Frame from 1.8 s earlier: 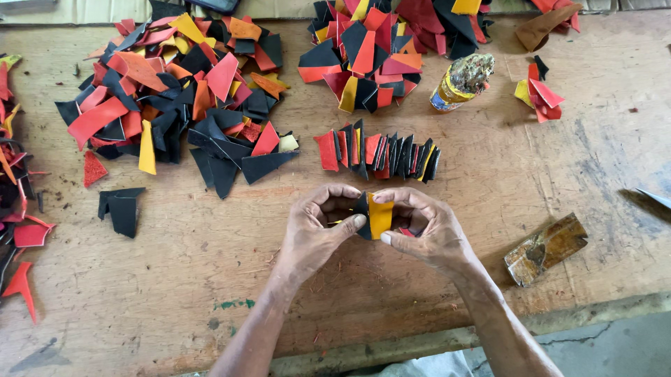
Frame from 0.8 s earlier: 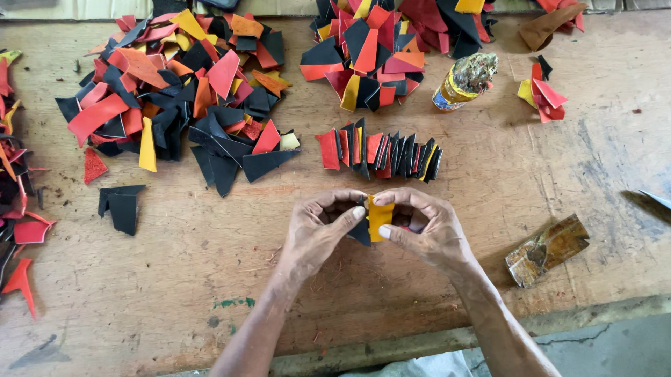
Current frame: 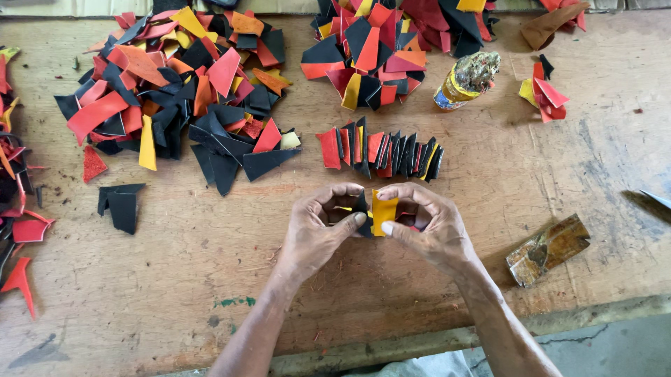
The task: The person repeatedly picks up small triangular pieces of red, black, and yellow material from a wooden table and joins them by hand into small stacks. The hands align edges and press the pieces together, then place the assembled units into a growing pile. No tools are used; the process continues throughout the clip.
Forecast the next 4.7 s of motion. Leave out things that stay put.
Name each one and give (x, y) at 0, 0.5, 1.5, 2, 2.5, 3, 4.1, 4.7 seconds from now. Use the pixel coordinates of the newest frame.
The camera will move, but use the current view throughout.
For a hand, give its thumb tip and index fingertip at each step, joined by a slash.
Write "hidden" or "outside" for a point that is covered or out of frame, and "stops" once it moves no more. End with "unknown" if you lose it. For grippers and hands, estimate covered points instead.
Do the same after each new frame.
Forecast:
black, yellow and red joined leather pieces: (373, 214) (371, 220) (373, 226) (367, 223) (370, 226) (369, 230) (377, 222) (379, 217)
left hand: (362, 217)/(361, 193) (363, 215)/(366, 199) (366, 217)/(371, 205) (359, 213)/(363, 199) (359, 216)/(362, 200) (362, 218)/(364, 207) (365, 216)/(362, 196) (367, 219)/(369, 200)
right hand: (384, 229)/(383, 201) (382, 230)/(380, 205) (377, 209)/(377, 201) (374, 210)/(374, 199) (380, 213)/(377, 205) (378, 215)/(378, 211) (383, 218)/(380, 209) (385, 212)/(384, 203)

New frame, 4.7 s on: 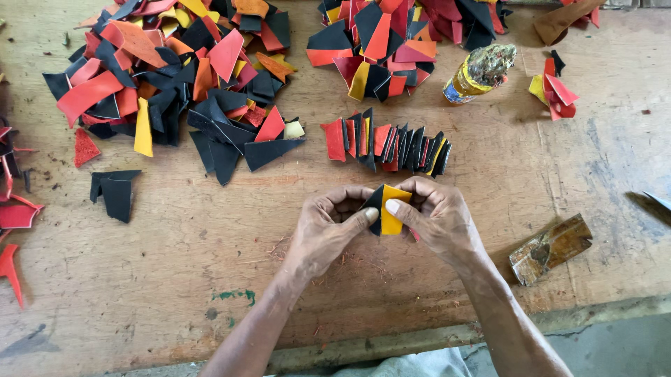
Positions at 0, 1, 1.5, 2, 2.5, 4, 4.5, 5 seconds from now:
black, yellow and red joined leather pieces: (385, 210) (385, 211) (384, 200) (382, 200) (387, 196) (388, 201) (384, 211) (387, 216)
left hand: (373, 212)/(375, 193) (374, 213)/(377, 195) (370, 208)/(374, 188) (370, 207)/(372, 187) (371, 210)/(373, 188) (372, 210)/(377, 196) (377, 221)/(379, 216) (375, 212)/(381, 200)
right hand: (392, 206)/(390, 196) (390, 215)/(388, 201) (392, 213)/(392, 198) (389, 211)/(393, 197) (389, 212)/(392, 195) (396, 206)/(389, 200) (388, 209)/(389, 214) (392, 205)/(388, 210)

